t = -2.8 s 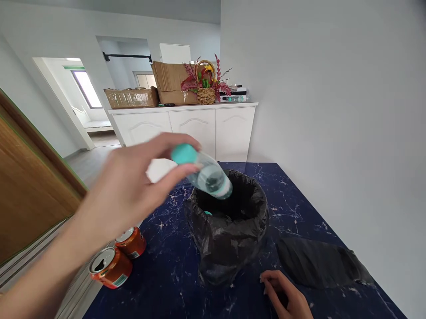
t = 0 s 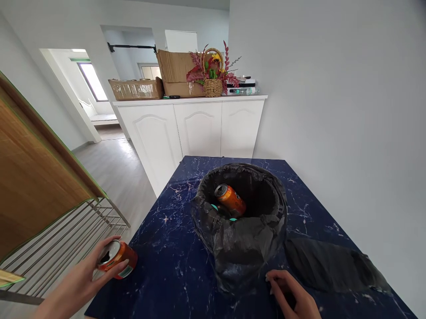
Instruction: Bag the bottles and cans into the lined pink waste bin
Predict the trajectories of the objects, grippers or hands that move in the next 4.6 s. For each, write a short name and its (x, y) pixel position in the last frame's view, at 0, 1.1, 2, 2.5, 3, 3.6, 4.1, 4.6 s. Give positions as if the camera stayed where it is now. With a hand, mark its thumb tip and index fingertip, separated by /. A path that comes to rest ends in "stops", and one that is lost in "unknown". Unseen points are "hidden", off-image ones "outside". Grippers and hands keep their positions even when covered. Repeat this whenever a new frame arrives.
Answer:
orange soda can: (120, 259) (244, 194) (244, 194) (244, 194) (244, 194) (244, 194) hidden hidden
black trash bag with bottles and cans: (240, 226) (240, 226) (240, 226) (240, 226) (240, 226) (248, 197) (239, 173) (244, 156)
left hand: (125, 259)/(125, 239) (229, 188)/(220, 166) (173, 247)/(173, 228) (173, 248)/(173, 230) (185, 202)/(201, 214) (192, 154)/(185, 158) (198, 133)/(190, 134) unknown
right hand: (272, 281)/(267, 278) (273, 279)/(266, 278) (272, 279)/(268, 276) (270, 278)/(266, 277) (289, 217)/(282, 220) (321, 163)/(316, 176) (292, 142)/(293, 139) (313, 104)/(325, 106)

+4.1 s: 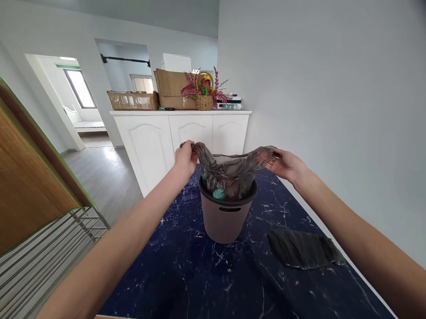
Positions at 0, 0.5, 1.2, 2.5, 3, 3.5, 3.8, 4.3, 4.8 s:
black trash bag with bottles and cans: (229, 173) (233, 159) (230, 148) (121, 221) (146, 274) (141, 306) outside (162, 310) (164, 299)
right hand: (268, 149)/(268, 147) (279, 122)/(285, 124) (276, 112)/(282, 110) (263, 104)/(263, 109) (273, 171)/(280, 198) (176, 269)/(193, 214) (129, 283)/(132, 270) (162, 249)/(160, 236) (249, 230)/(244, 223)

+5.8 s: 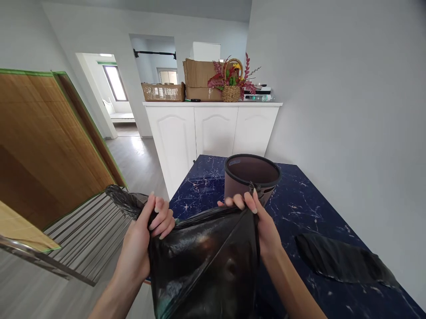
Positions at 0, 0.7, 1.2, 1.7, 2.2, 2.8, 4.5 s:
black trash bag with bottles and cans: (203, 261) (215, 272) (219, 278) (222, 275) (221, 271) (212, 269) (369, 247)
left hand: (161, 191)/(161, 214) (195, 237)/(207, 233) (211, 231)/(215, 234) (211, 232)/(216, 249) (212, 220)/(213, 217) (216, 202)/(220, 212) (198, 218)/(200, 222)
right hand: (251, 190)/(250, 216) (213, 208)/(208, 210) (219, 197)/(202, 215) unknown

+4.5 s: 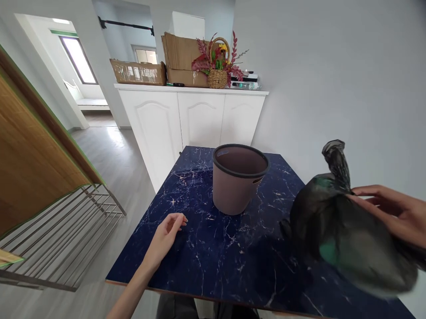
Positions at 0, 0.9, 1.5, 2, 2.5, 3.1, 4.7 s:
black trash bag with bottles and cans: (343, 229) (294, 187) stops
empty black trash bag: (288, 231) (288, 231) (320, 231) (306, 236) (261, 244) (239, 304) outside
left hand: (184, 216)/(186, 220) (189, 226)/(189, 229) (190, 226)/(189, 229) (192, 227)/(191, 229) (194, 231)/(192, 231) (219, 273)/(208, 287) outside
right hand: (351, 203)/(350, 195) (307, 177)/(309, 176) (291, 236)/(295, 225) (283, 248)/(279, 238) (252, 263)/(246, 260) (266, 243)/(251, 232) outside

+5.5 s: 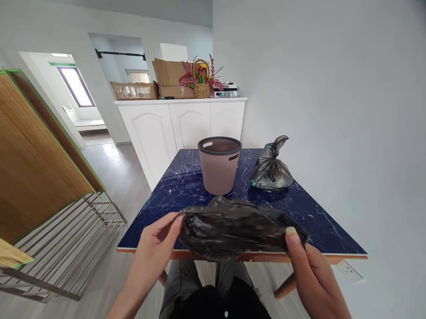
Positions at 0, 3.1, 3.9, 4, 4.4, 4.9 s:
empty black trash bag: (236, 229) (225, 155) (212, 154) (214, 158) (221, 155) (221, 162)
left hand: (186, 215)/(191, 225) (182, 128)/(185, 126) (191, 127)/(190, 125) (191, 129)/(188, 127) (194, 133)/(194, 138) (196, 149)/(193, 153)
right hand: (281, 247)/(281, 263) (224, 159)/(220, 159) unknown

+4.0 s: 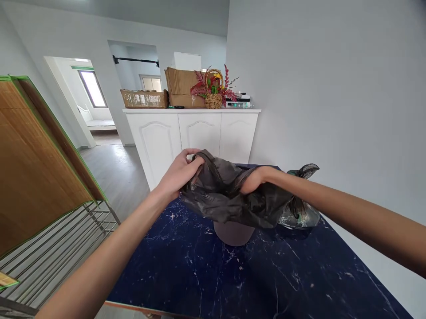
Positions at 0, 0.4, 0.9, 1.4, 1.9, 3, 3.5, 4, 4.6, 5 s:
empty black trash bag: (233, 193) (239, 187) (238, 193) (239, 197) (240, 198) hidden hidden (379, 244) stops
pink waste bin: (234, 224) (234, 224) (234, 224) (234, 224) (234, 224) hidden hidden (363, 262) stops
left hand: (208, 160)/(203, 154) (210, 159)/(208, 163) (209, 174)/(205, 178) (213, 224)/(210, 222) (206, 235)/(206, 222) (182, 226)/(181, 225) (183, 225)/(182, 225) (187, 233)/(186, 227) (187, 255)/(189, 233) (187, 255)/(189, 234)
right hand: (226, 190)/(224, 189) (254, 156)/(247, 158) (259, 171)/(262, 176) (267, 227)/(265, 230) (264, 223)/(262, 220) unknown

